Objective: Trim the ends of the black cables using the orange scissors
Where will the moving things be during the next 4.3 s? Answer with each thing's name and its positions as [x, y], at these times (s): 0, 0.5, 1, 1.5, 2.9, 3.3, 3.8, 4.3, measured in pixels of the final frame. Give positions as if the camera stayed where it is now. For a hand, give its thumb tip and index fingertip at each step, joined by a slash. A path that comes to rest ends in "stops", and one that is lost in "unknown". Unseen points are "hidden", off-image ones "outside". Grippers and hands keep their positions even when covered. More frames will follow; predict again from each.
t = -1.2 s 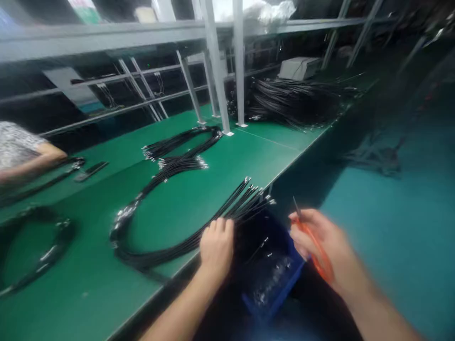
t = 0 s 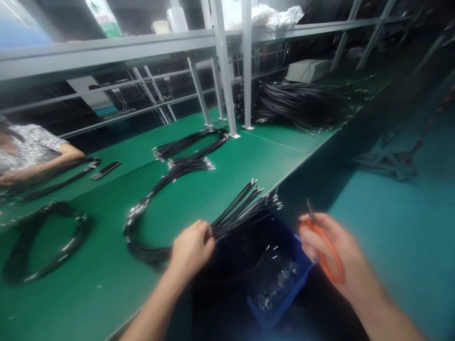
orange-handled scissors: [322, 243] [319, 244] [321, 239] [302, 237] [301, 244] [299, 240] [296, 234] [301, 240]
black cable with stripped end: [218, 233] [291, 231] [289, 238] [285, 231] [270, 231] [269, 226] [273, 231] [268, 229]
left hand: [202, 240]/[204, 242] [283, 237]/[289, 240] [281, 244]/[281, 252] [284, 233]/[282, 228] [262, 231]/[266, 225] [260, 236]/[268, 232] [267, 239]/[269, 244] [266, 238]/[262, 242]
right hand: [298, 229]/[299, 222] [295, 231]/[305, 222] [297, 225]/[310, 218] [281, 228]/[288, 217] [281, 233]/[284, 222] [280, 228]/[284, 220] [271, 219]/[285, 211] [277, 227]/[291, 216]

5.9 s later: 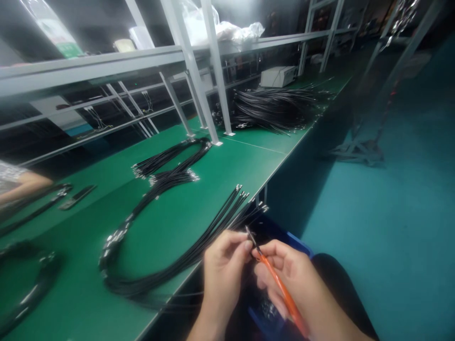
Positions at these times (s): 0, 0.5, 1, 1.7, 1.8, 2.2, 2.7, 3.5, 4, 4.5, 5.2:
orange-handled scissors: [275, 278] [278, 284] [279, 283] [276, 249] [274, 251] [285, 257] [278, 251] [295, 275] [287, 269] [288, 282] [313, 249]
black cable with stripped end: [248, 240] [247, 240] [249, 239] [257, 247] [252, 244] [248, 242] [252, 247] [238, 242] [238, 250] [236, 245] [267, 255]
left hand: [246, 244]/[248, 244] [246, 243]/[247, 242] [246, 244]/[249, 246] [254, 251]/[257, 257] [253, 250]/[256, 256] [249, 246]/[247, 252] [251, 248]/[253, 256] [239, 246]/[237, 252] [241, 250]/[237, 257] [239, 247]/[237, 252] [263, 261]/[268, 265]
right hand: [242, 263]/[250, 264] [247, 279]/[256, 274] [248, 269]/[257, 272] [255, 236]/[264, 226] [251, 242]/[263, 228] [258, 250]/[265, 233] [251, 238]/[264, 227] [265, 291]/[261, 271] [261, 281]/[255, 271] [260, 294]/[260, 277] [284, 242]/[281, 234]

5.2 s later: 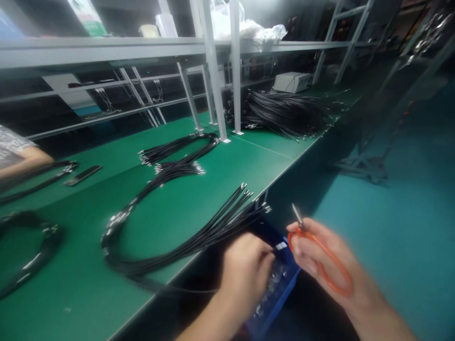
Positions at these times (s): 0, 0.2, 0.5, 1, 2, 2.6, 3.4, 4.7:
orange-handled scissors: [317, 250] [317, 248] [317, 242] [304, 240] [304, 243] [285, 248] [282, 246] [286, 245]
black cable with stripped end: [274, 249] [268, 266] [259, 259] hidden hidden hidden hidden hidden
black cable with stripped end: hidden hidden [226, 231] [261, 228] [277, 241] [269, 233] [257, 235] [252, 233]
left hand: [264, 258]/[268, 261] [264, 278]/[264, 275] [215, 241]/[217, 241] [243, 240]/[246, 233] [272, 246]/[275, 254] [268, 238]/[262, 241] [250, 235]/[252, 232] [252, 245]/[246, 252]
right hand: [289, 240]/[286, 233] [291, 233]/[289, 227] [292, 230]/[292, 223] [282, 231]/[289, 222] [280, 229]/[290, 220] [263, 239]/[274, 226] [266, 234]/[273, 227] [263, 229]/[274, 220]

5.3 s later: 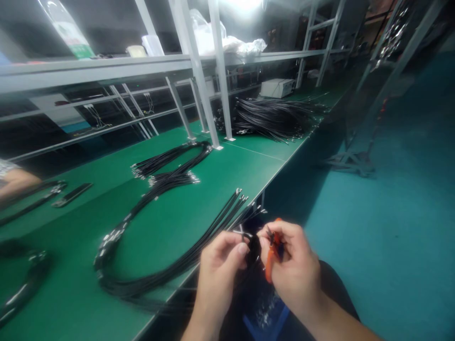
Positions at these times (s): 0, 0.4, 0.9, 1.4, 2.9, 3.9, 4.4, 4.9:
orange-handled scissors: [272, 252] [272, 282] [270, 277] [281, 283] [285, 246] [290, 263] [298, 281] [261, 261]
black cable with stripped end: [246, 239] [241, 236] [244, 237] [245, 237] [265, 242] [253, 241] [251, 240] [226, 241]
left hand: [245, 245]/[246, 248] [238, 242]/[239, 242] [242, 244]/[244, 246] [243, 243]/[244, 243] [257, 246]/[259, 255] [253, 246]/[245, 250] [250, 245]/[242, 249] [210, 255]/[211, 255]
right hand: [258, 246]/[263, 232] [242, 280]/[244, 272] [238, 270]/[245, 264] [249, 280]/[253, 271] [261, 236]/[273, 225] [264, 269]/[259, 262] [270, 291]/[267, 273] [246, 256]/[247, 245]

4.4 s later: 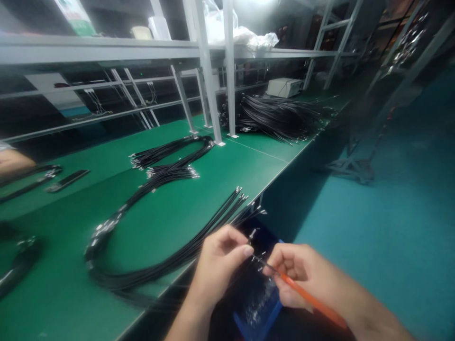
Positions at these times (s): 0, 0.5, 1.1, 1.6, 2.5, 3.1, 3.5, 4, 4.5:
orange-handled scissors: [299, 289] [259, 263] [285, 243] [302, 244] [302, 256] [284, 251] [284, 249] [281, 251] [270, 258]
black cable with stripped end: [250, 242] [223, 240] [257, 263] [257, 263] hidden hidden hidden hidden hidden
black cable with stripped end: hidden hidden [205, 240] [224, 225] [269, 249] [257, 248] [256, 247] [255, 250] [250, 242]
left hand: [249, 247]/[241, 250] [205, 253]/[207, 252] [192, 245]/[193, 249] [210, 236]/[214, 237] [261, 254]/[261, 261] [249, 256]/[257, 257] [253, 255]/[259, 259] [251, 256]/[253, 258] [247, 245]/[246, 251]
right hand: [268, 296]/[266, 277] [243, 257]/[245, 245] [266, 235]/[271, 228] [280, 233]/[284, 225] [273, 242]/[283, 228] [260, 238]/[271, 226] [260, 239]/[265, 230] [256, 238]/[266, 228] [245, 247]/[254, 234]

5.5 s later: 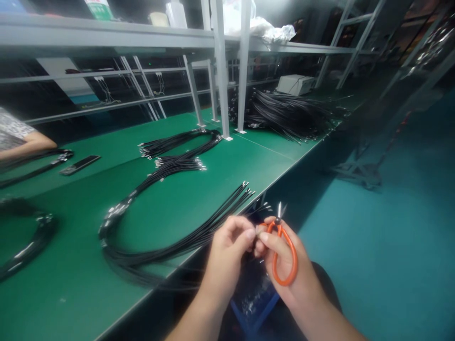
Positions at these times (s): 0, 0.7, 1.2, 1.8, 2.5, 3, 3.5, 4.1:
orange-handled scissors: [280, 245] [281, 242] [280, 239] [273, 246] [272, 247] [274, 244] [277, 249] [277, 276]
left hand: [252, 232]/[249, 239] [256, 246]/[256, 243] [254, 244]/[253, 248] [254, 245]/[251, 249] [239, 236]/[248, 224] [249, 243]/[253, 239] [244, 235]/[244, 238] [247, 237]/[249, 240]
right hand: [257, 232]/[262, 225] [258, 230]/[266, 222] [256, 227]/[267, 218] [253, 236]/[261, 225] [258, 241]/[261, 230] [256, 240]/[263, 230] [261, 245]/[267, 232] [242, 258]/[246, 259]

